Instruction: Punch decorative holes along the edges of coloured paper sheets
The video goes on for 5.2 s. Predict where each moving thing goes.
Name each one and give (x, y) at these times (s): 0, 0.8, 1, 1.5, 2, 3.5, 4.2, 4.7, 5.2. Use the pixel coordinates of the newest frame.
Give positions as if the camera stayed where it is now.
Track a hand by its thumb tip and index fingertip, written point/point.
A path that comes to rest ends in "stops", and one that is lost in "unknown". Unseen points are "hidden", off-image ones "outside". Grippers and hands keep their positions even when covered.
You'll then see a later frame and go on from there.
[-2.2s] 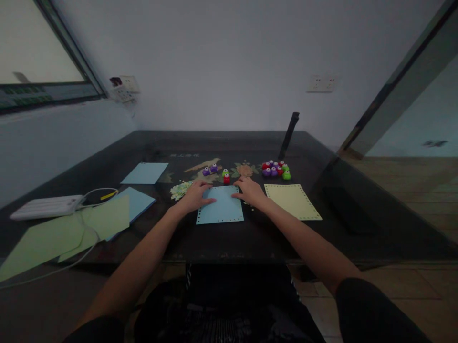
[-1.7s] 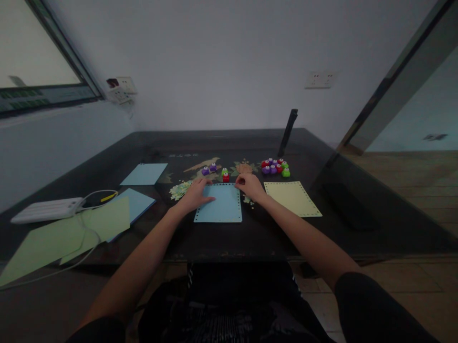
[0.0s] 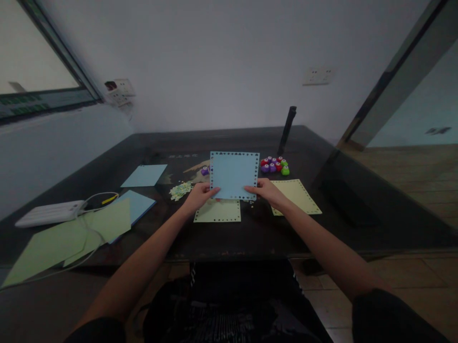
blue paper sheet with punched border: (234, 175) (256, 160) (257, 161) (261, 159) (264, 158) (261, 158) (262, 158) (258, 161) (256, 163)
purple craft punch: (205, 171) (205, 171) (205, 171) (204, 169) (238, 181) (243, 184) stops
left hand: (220, 190)/(221, 193) (209, 176)/(210, 174) (207, 172)/(204, 164) (209, 171)/(204, 170) (242, 182)/(242, 178) (246, 187)/(244, 183) (246, 188)/(245, 183) (246, 186)/(244, 183) (243, 183)/(242, 183)
right hand: (244, 189)/(244, 189) (257, 177)/(259, 178) (258, 177)/(260, 178) (261, 178)/(262, 178) (263, 176)/(264, 175) (259, 179)/(260, 177) (259, 178)/(260, 177) (257, 181)/(258, 179) (256, 182)/(257, 183)

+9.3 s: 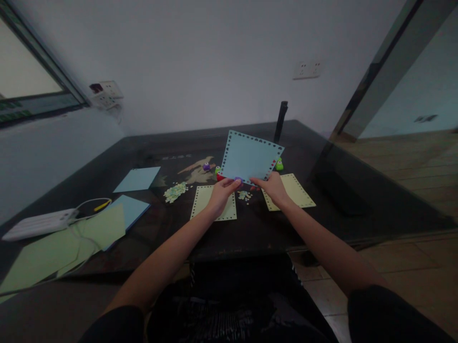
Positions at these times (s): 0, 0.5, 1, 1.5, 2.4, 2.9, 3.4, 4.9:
blue paper sheet with punched border: (250, 158) (257, 153) (257, 153) (257, 153) (264, 149) (307, 140) (304, 147) (286, 177)
purple craft punch: (238, 181) (240, 187) (241, 188) (239, 186) (241, 187) (251, 176) (261, 166) (260, 167)
left hand: (240, 182)/(241, 181) (244, 187)/(244, 185) (241, 183)/(246, 185) (245, 189)/(245, 186) (246, 190)/(245, 185) (255, 180)/(255, 176) (262, 172)/(262, 169) (263, 186)/(261, 175)
right hand: (250, 179)/(252, 181) (253, 175)/(256, 175) (253, 175)/(256, 175) (254, 175)/(256, 174) (262, 166)/(264, 165) (297, 161)/(300, 159) (296, 166)/(296, 167) (301, 170)/(300, 170)

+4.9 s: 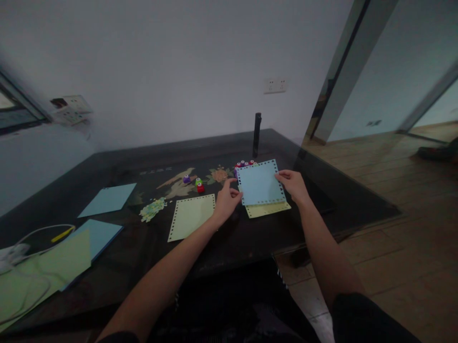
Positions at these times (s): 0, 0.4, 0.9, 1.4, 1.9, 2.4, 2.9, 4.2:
blue paper sheet with punched border: (260, 184) (263, 193) (262, 197) stops
left hand: (241, 194)/(239, 183) (247, 204)/(251, 203) (248, 205)/(251, 204) (248, 208)/(252, 206) (257, 215)/(256, 206) (256, 218)/(255, 209) (242, 203)/(241, 196) (191, 209)/(188, 198)
right hand: (275, 176)/(275, 176) (276, 184)/(276, 182) (274, 188)/(274, 186) (274, 189)/(274, 187) (274, 188)/(275, 183) (273, 190)/(273, 184) (272, 182)/(272, 180) (211, 197)/(209, 195)

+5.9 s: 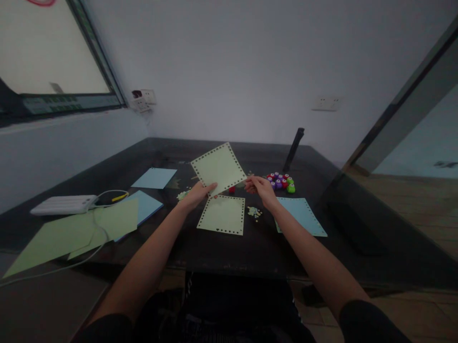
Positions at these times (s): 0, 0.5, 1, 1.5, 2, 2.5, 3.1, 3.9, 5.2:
light green paper sheet with punched border: (219, 169) (198, 163) (214, 171) (235, 169) (238, 170) (244, 171) stops
red craft punch: (231, 191) (231, 189) (244, 186) (260, 188) (256, 193) stops
left hand: (217, 185)/(219, 182) (209, 178)/(210, 176) (225, 186)/(225, 184) (245, 191)/(243, 188) (244, 194)/(241, 188) (246, 196)/(245, 193) (249, 198)/(249, 194) stops
right hand: (250, 176)/(246, 183) (226, 188)/(236, 186) (241, 190)/(242, 186) (259, 189)/(258, 185) (254, 194)/(254, 190) (251, 197)/(254, 194) stops

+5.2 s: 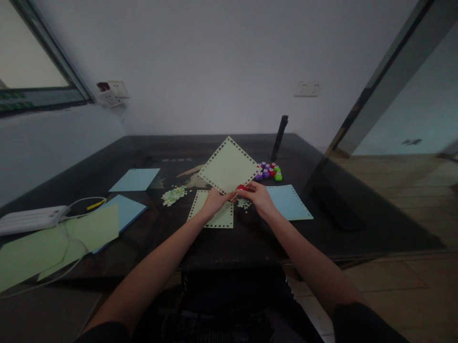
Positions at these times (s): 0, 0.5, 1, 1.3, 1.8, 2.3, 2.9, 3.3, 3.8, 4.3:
light green paper sheet with punched border: (230, 167) (230, 167) (232, 166) (233, 165) (233, 166) (229, 167) (230, 170) (228, 170) (223, 168) (219, 166)
right hand: (237, 191)/(241, 189) (237, 191)/(240, 188) (239, 190)/(242, 187) (240, 189)/(242, 186) (241, 189)/(242, 187) (242, 190)/(243, 187) (240, 192)/(240, 187) (240, 192)/(239, 186) (241, 187)/(240, 185) (251, 176)/(247, 182)

